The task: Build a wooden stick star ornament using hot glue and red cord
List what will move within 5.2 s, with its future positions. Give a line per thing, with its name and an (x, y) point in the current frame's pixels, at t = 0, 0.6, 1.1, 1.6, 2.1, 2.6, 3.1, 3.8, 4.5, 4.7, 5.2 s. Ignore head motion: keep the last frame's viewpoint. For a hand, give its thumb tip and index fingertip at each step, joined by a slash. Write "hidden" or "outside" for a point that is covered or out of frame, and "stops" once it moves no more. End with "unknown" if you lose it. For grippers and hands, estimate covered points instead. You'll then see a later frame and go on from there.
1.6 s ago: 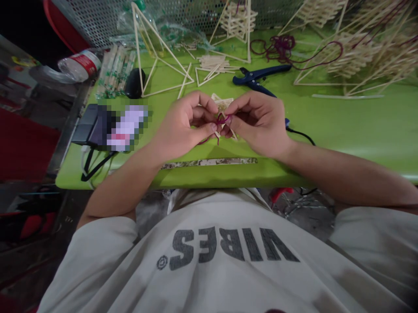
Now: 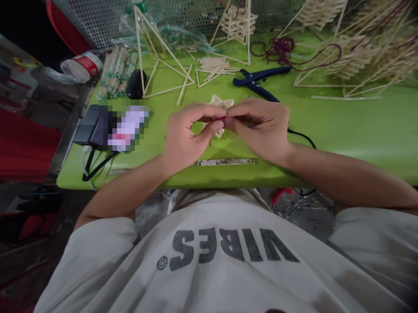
small wooden stick triangle: hidden hidden (221, 130) (222, 127) hidden hidden hidden (221, 132) (221, 149) (219, 145) (227, 142)
short red cord: (223, 119) (223, 121) (219, 124) (218, 120) (223, 126) (222, 127) (224, 122) (221, 124) (221, 131) (221, 135) (222, 130)
left hand: (226, 123)/(228, 117) (229, 118)/(222, 120) (226, 122)/(219, 125) (224, 118)/(212, 118) (226, 127)/(220, 128) (224, 126)/(220, 123) (227, 127)/(225, 121) (218, 128)/(214, 127) (219, 138)/(217, 137) (219, 142)/(218, 139) (223, 145)/(220, 132)
right hand: (219, 121)/(221, 124) (219, 125)/(220, 125) (217, 125)/(220, 128) (226, 124)/(222, 129) (225, 126)/(224, 129) (228, 126)/(225, 128) (229, 123)/(227, 127) (223, 130)/(225, 133) (225, 134)/(220, 132) (223, 142)/(219, 140) (225, 134)/(225, 134)

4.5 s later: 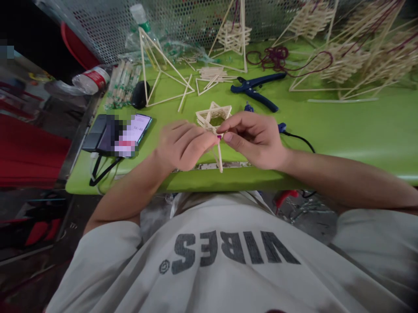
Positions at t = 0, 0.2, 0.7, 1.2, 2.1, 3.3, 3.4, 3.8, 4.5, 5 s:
small wooden stick triangle: (219, 153) (217, 150) (225, 147) (221, 134) (222, 141) (233, 143) (230, 143) (229, 141) (231, 137) (232, 135)
short red cord: (218, 136) (219, 140) (220, 135) (216, 132) (215, 127) (223, 131) stops
left hand: (217, 143)/(215, 141) (217, 146)/(216, 143) (221, 149)/(218, 137) (214, 140)/(210, 143) (219, 135)/(214, 136) (222, 135)/(221, 140) (222, 133)/(219, 140) (222, 126)/(221, 133) (225, 125)/(222, 135) (224, 130)/(220, 138)
right hand: (222, 139)/(218, 137) (221, 146)/(217, 144) (222, 139)/(223, 139) (222, 132)/(222, 135) (221, 131)/(222, 131) (228, 125)/(226, 130) (228, 125)/(227, 129) (230, 123)/(227, 128) (228, 120)/(227, 118) (232, 118)/(230, 117)

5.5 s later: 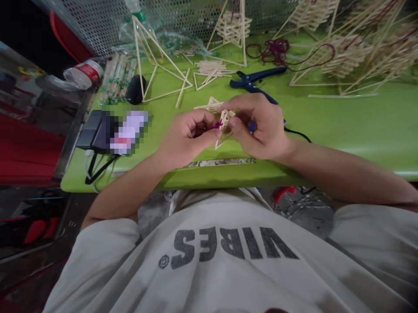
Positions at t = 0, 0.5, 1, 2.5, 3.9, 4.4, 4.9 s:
small wooden stick triangle: (224, 132) (223, 135) (223, 134) (226, 127) (228, 139) (231, 158) (217, 134)
short red cord: (217, 126) (218, 127) (219, 124) (217, 129) (211, 132) (222, 146) (216, 139)
left hand: (230, 135)/(216, 137) (232, 137)/(217, 138) (228, 125)/(216, 135) (232, 139)/(220, 135) (225, 140)/(211, 124) (216, 149)/(207, 157) (214, 134)/(204, 145)

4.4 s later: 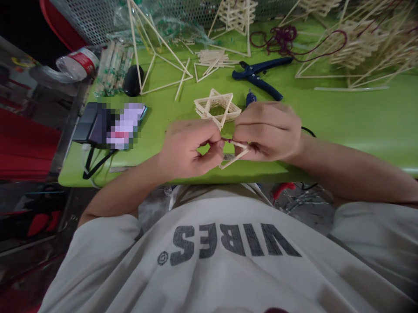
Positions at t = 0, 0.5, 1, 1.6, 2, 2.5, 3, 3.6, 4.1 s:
small wooden stick triangle: (233, 153) (219, 127) (229, 118) (227, 121) (226, 121) (226, 106) (218, 94) (220, 101) (221, 98)
short red cord: (223, 140) (217, 133) (220, 119) (208, 122) (215, 122) (215, 117) (214, 123) (218, 126) (219, 124)
left hand: (218, 143)/(208, 152) (216, 127)/(204, 139) (220, 125)/(209, 129) (250, 138)/(241, 123) (218, 120)/(218, 121) (202, 109)/(218, 101) (216, 109)/(215, 108) (226, 110)/(212, 113) (225, 110)/(212, 112)
right hand: (233, 155)/(224, 139) (231, 121)/(223, 119) (230, 124)/(227, 125) (231, 129)/(223, 128) (233, 128)/(222, 127) (240, 116)/(227, 110) (239, 110)/(223, 103) (219, 120)/(225, 118) (223, 116)/(227, 121)

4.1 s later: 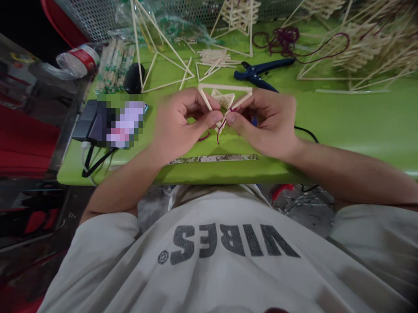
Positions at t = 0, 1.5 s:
small wooden stick triangle: (224, 98) (221, 88)
right hand: (226, 116)/(229, 121) (287, 111)/(301, 106)

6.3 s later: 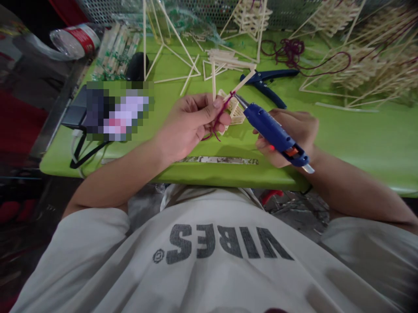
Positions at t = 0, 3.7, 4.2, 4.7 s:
small wooden stick triangle: (229, 79) (222, 86) (223, 83) (225, 118)
short red cord: (220, 111) (207, 119) (210, 114) (210, 126)
left hand: (224, 95)/(220, 115) (223, 97)/(219, 116) (222, 87)/(218, 113) (224, 116)/(215, 130)

